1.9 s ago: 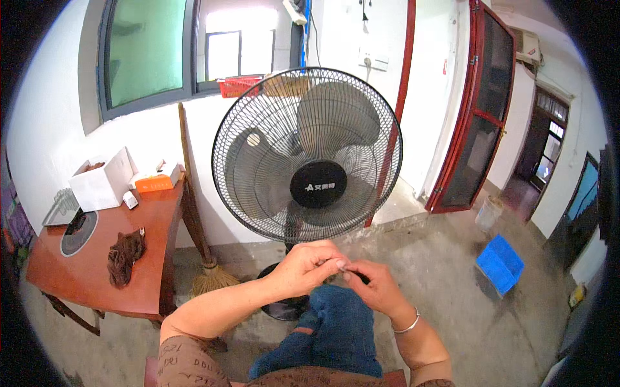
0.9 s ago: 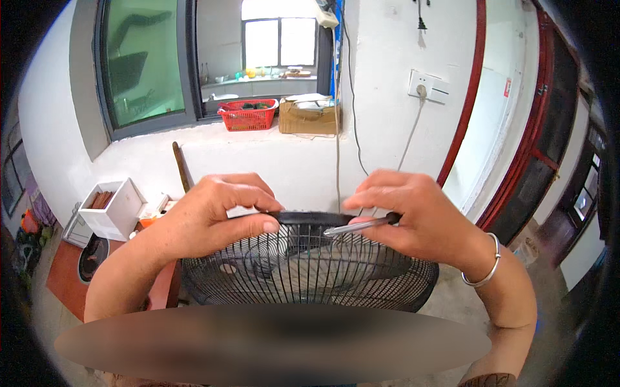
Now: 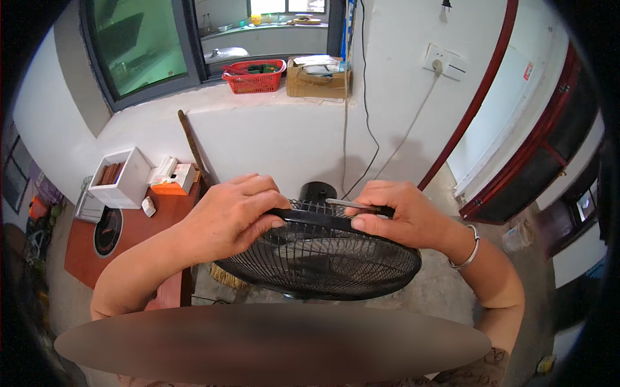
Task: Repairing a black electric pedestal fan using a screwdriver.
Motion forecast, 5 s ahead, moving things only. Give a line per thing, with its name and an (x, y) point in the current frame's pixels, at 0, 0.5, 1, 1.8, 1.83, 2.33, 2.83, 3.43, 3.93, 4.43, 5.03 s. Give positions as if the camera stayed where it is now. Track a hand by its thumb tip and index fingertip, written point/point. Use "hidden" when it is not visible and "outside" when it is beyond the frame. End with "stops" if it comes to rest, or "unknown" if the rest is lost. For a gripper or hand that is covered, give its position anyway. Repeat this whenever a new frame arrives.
black pedestal fan: (316, 250) (341, 256) (330, 256) (309, 244) (310, 243) (318, 245) (318, 249) (322, 253) (343, 252) (340, 256) (348, 248)
black and silver screwdriver: (381, 210) (402, 214) (343, 197) (357, 176) (358, 175) (360, 174) (358, 169) (343, 197) (355, 188) (360, 224) (363, 237)
left hand: (277, 225)/(282, 207) (272, 223)/(272, 200) (293, 226)/(285, 198) (290, 191)/(293, 180) (291, 192)/(296, 180) (298, 186)/(293, 179) (297, 204)/(294, 191) (293, 227)/(296, 204) (283, 222)/(256, 228) (309, 233)/(228, 221) (312, 262)/(242, 265)
right hand: (358, 228)/(356, 217) (390, 239)/(383, 218) (332, 222)/(324, 197) (336, 189)/(342, 176) (335, 190)/(342, 177) (335, 191)/(341, 180) (339, 183)/(333, 182) (329, 206)/(320, 202) (345, 194)/(331, 193) (358, 240)/(342, 224) (367, 251)/(348, 241)

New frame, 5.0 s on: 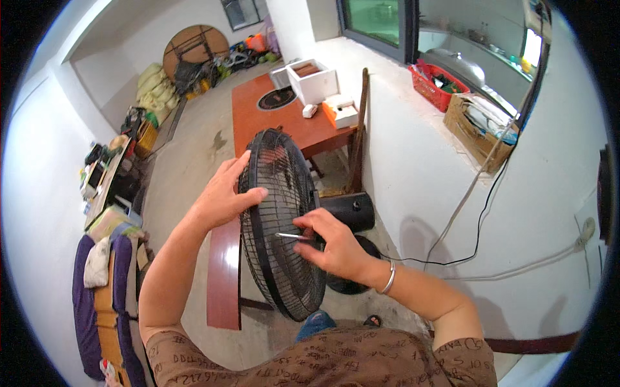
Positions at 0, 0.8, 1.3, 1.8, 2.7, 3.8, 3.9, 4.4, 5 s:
black pedestal fan: (291, 223) (302, 206) (298, 211) (298, 205) (296, 201) (294, 202) (295, 202) (290, 202) (286, 199)
black and silver screwdriver: (312, 239) (308, 137) (271, 137) (271, 139) (265, 147) (260, 146) (261, 146) (257, 145) (262, 140)
left hand: (264, 193)/(248, 155) (254, 183)/(248, 159) (252, 190)/(245, 168) (250, 178)/(242, 175) (246, 165)/(241, 164) (246, 164)/(238, 168) (245, 164)/(238, 168) (244, 174)/(229, 173) (230, 197)/(223, 197)
right hand: (299, 247)/(299, 222) (289, 140)/(286, 134) (261, 153)/(249, 148) (262, 152)/(252, 145) (256, 152)/(250, 144) (253, 154)/(242, 151) (253, 156)/(243, 153) (251, 154)/(243, 149) (252, 147)/(247, 143)

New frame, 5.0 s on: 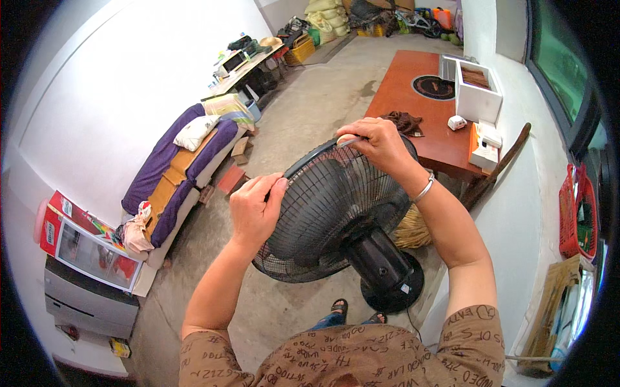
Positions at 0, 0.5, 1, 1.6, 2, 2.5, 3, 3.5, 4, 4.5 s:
black pedestal fan: (337, 215) (340, 217) (339, 217) (327, 221) (322, 219) (323, 219) (327, 222) (333, 223) (337, 220) (335, 217)
black and silver screwdriver: (358, 138) (359, 140) (360, 136) (308, 164) (315, 159) (326, 156) (311, 164) (372, 140) (378, 138) (371, 142)
left hand: (282, 180)/(280, 175) (274, 193)/(271, 184) (273, 191)/(272, 184) (276, 192)/(276, 185) (272, 205)/(272, 194) (270, 212)/(270, 204) (287, 197)/(279, 177) (273, 190)/(275, 178) stops
right hand: (342, 141)/(341, 132) (343, 142)/(342, 132) (341, 143)/(337, 134) (302, 174)/(298, 166) (305, 170)/(304, 160) (314, 168)/(311, 158) (296, 176)/(299, 165) (363, 138)/(377, 142) (355, 146)/(360, 143) (355, 147)/(359, 143)

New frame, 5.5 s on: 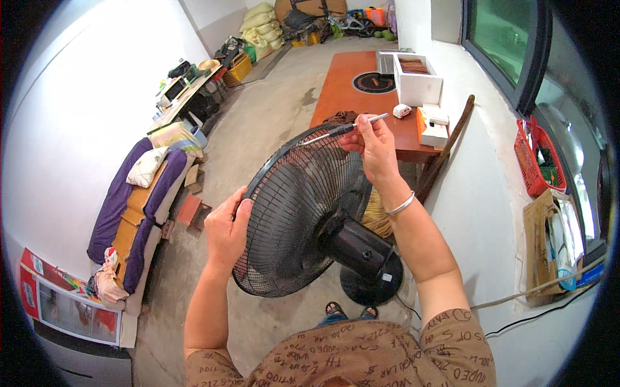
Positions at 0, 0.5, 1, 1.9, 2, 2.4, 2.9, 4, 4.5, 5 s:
black and silver screwdriver: (343, 130) (341, 136) (344, 144) (348, 151) (349, 148) (344, 159) (336, 158) (323, 144) (315, 140) (309, 142)
left hand: (248, 201)/(243, 190) (249, 204)/(243, 192) (277, 189)/(265, 175) (272, 172)/(269, 171) (272, 172)/(268, 170) (272, 169)/(267, 167) (272, 169)/(268, 166) (278, 169)/(273, 165) (275, 168)/(273, 164) (271, 169)/(270, 167)
right hand: (364, 113)/(357, 121) (363, 120)/(360, 129) (364, 131)/(361, 137) (366, 148)/(357, 147) (365, 148)/(357, 146) (358, 163)/(355, 159) (351, 164)/(348, 158) (302, 152)/(296, 143) (293, 158)/(292, 150) (291, 158)/(288, 151)

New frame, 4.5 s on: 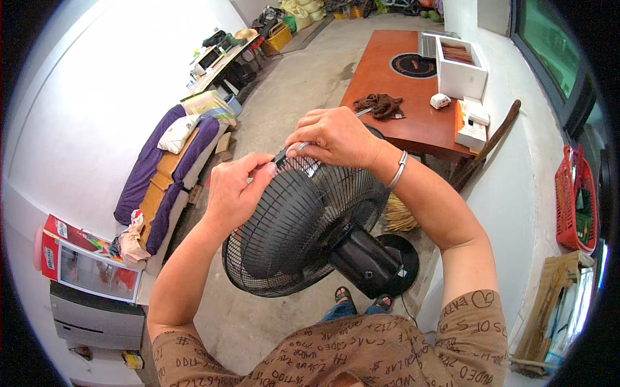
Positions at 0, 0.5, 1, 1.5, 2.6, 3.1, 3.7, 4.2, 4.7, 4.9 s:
black and silver screwdriver: (320, 138) (314, 138) (297, 147) (303, 145) (341, 126) (339, 128) (344, 125) (363, 129) (362, 125) (362, 120)
left hand: (271, 168)/(270, 162) (268, 166)/(270, 163) (261, 174)/(266, 168) (275, 165)/(272, 161) (273, 163)/(272, 155) (289, 153)/(283, 151) (305, 139)/(294, 143) (305, 139)/(292, 148) (307, 136)/(293, 146) (308, 138)/(297, 144)
right hand: (291, 158)/(294, 146) (292, 155)/(291, 147) (280, 162)/(283, 151) (289, 159)/(289, 148) (327, 130)/(318, 126) (325, 134)/(318, 132) (325, 132)/(321, 131) (352, 131)/(341, 129) (350, 121)/(341, 127) (350, 124)/(340, 119)

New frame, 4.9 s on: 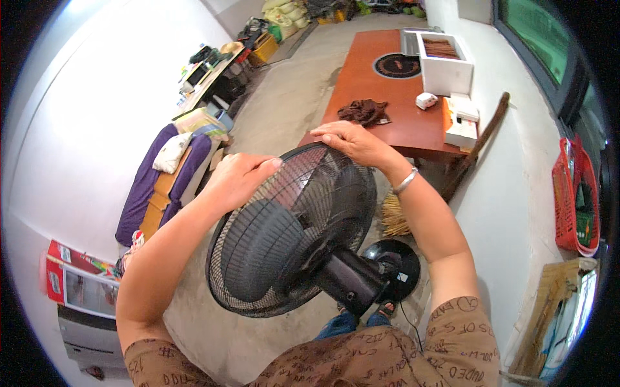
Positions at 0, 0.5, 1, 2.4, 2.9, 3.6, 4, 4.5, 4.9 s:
black pedestal fan: (296, 238) (284, 255) (278, 258) (291, 243) (297, 239) (284, 246) (276, 251) stops
black and silver screwdriver: (332, 135) (290, 163) (259, 186) (371, 362) (376, 354) (302, 225) (266, 199) (289, 205) (270, 229)
left hand: (275, 163)/(268, 168) (223, 241)/(218, 219) (222, 237)/(220, 225) (220, 229)/(219, 217) (205, 235)/(208, 222) (215, 240)/(214, 227) (221, 240)/(218, 227) stops
right hand: (319, 141)/(311, 136) (274, 172)/(265, 163) (249, 205)/(242, 196) unknown

